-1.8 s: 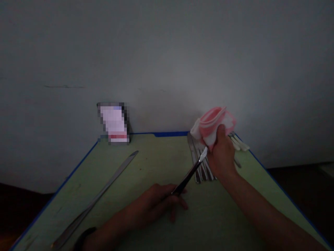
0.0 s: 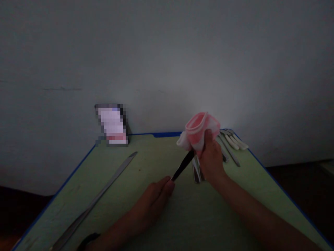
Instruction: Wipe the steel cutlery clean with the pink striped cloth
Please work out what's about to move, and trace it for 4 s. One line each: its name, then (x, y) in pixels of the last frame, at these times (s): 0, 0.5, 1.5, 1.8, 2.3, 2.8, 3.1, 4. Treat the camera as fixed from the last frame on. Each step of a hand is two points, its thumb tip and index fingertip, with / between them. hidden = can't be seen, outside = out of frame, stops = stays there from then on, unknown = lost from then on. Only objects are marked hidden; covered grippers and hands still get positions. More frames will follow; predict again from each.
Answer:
pink and white striped cloth: (200, 131) (190, 141) (172, 159) (187, 144) (185, 148) (191, 139) (170, 160) (194, 130)
steel table knife: (184, 164) (179, 160) (179, 167) (179, 169) (175, 173) (181, 168) (177, 164) (180, 168)
left hand: (174, 183)/(174, 194) (170, 179)/(167, 197) (171, 187)/(173, 190) (171, 186)/(174, 180) (170, 186)/(174, 181) (173, 183)/(178, 193) (172, 180)/(172, 193) (172, 183)/(174, 197)

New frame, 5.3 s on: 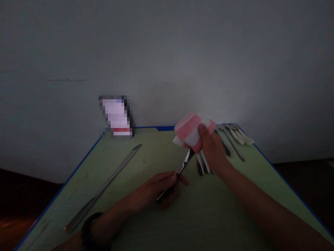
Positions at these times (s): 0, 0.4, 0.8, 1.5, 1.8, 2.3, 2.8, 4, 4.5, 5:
pink and white striped cloth: (193, 132) (208, 125) (171, 161) (217, 118) (181, 151) (197, 130) (208, 123) (211, 130) (179, 193) (161, 201)
steel table knife: (184, 164) (193, 163) (190, 149) (198, 156) (187, 153) (191, 153) (192, 157) (164, 167) (171, 143) (179, 136)
left hand: (177, 177)/(185, 186) (181, 186)/(183, 199) (175, 181)/(173, 195) (177, 183)/(178, 200) (173, 173)/(170, 189) (177, 180)/(170, 199) (177, 181)/(169, 202) (147, 188)/(140, 214) (169, 162)/(173, 161) (183, 147)/(183, 152)
right hand: (203, 127)/(201, 147) (214, 123)/(208, 140) (176, 160)/(173, 179) (224, 119)/(206, 125) (185, 151)/(182, 170) (207, 127)/(200, 144) (216, 122)/(204, 136) (213, 129)/(206, 146) (188, 188)/(192, 194) (180, 182)/(179, 172)

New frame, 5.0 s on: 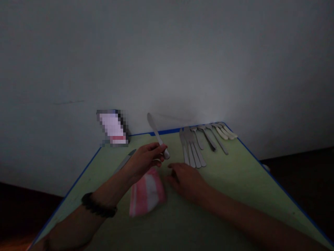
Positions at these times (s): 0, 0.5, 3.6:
pink and white striped cloth: (147, 193) (147, 193) (142, 169)
steel table knife: (159, 137) (176, 146) (174, 152)
left hand: (166, 147)/(168, 151) (185, 159)/(179, 164) unknown
right hand: (167, 177)/(167, 170) (193, 165)/(190, 156) (147, 181)/(149, 159)

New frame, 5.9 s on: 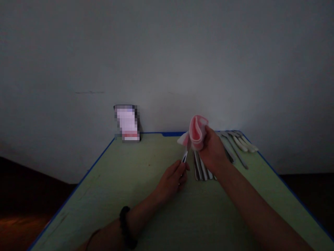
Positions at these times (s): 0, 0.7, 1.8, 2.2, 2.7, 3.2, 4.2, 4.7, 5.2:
pink and white striped cloth: (196, 132) (183, 138) (184, 141) (184, 142) (188, 139) (205, 131) (186, 148) (201, 134) (230, 121)
steel table knife: (186, 153) (188, 147) (190, 149) (190, 148) (194, 151) (202, 154) (200, 144) (204, 147) (207, 155)
left hand: (186, 163)/(188, 171) (188, 165)/(190, 172) (187, 164)/(189, 173) (187, 165)/(189, 173) (190, 168)/(189, 178) (191, 170)/(187, 182) (186, 165)/(186, 180) (190, 170)/(186, 186) (189, 171)/(191, 182)
right hand: (203, 126)/(194, 127) (195, 133)/(187, 141) (193, 135)/(188, 142) (190, 136)/(189, 136) (200, 133)/(193, 146) (209, 132)/(202, 149) (193, 144)/(191, 162) (210, 132)/(205, 149) (243, 119)/(229, 133)

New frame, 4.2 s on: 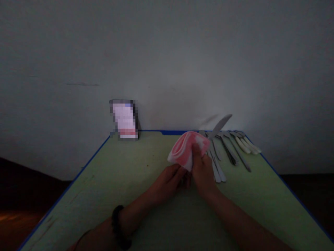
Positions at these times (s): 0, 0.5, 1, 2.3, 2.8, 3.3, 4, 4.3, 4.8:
pink and white striped cloth: (188, 149) (206, 135) (237, 122) hidden (221, 132) (212, 138) (200, 144) (216, 130) (208, 132)
steel table knife: (204, 145) (208, 149) (211, 157) (190, 150) (196, 158) (193, 158) (192, 159) (198, 159) (192, 155)
left hand: (188, 168)/(188, 184) (193, 174)/(187, 191) (192, 174)/(193, 186) (182, 167)/(186, 165) (185, 173)/(190, 163) (182, 172)/(184, 165) (183, 173)/(184, 171) (188, 171)/(189, 184) (187, 168)/(188, 179)
right hand: (196, 145)/(193, 164) (216, 133)/(209, 151) (252, 121)/(235, 135) unknown

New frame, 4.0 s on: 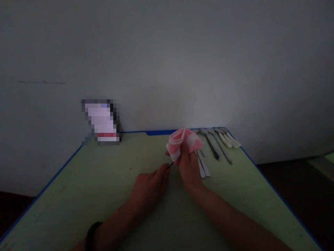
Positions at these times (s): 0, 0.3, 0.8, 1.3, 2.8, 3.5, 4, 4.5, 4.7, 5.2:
pink and white striped cloth: (183, 143) (197, 128) (190, 131) hidden (197, 122) (194, 128) (189, 131) (193, 132) (183, 131) (184, 129)
left hand: (168, 173)/(169, 170) (172, 170)/(174, 183) (170, 167)/(172, 179) (170, 169)/(171, 182) (169, 168)/(173, 179) (170, 169)/(174, 180) (169, 169)/(174, 179) (175, 172)/(178, 183) (170, 169)/(175, 180) (171, 169)/(175, 182)
right hand: (184, 142)/(177, 158) (203, 127)/(194, 139) (195, 131)/(182, 142) unknown

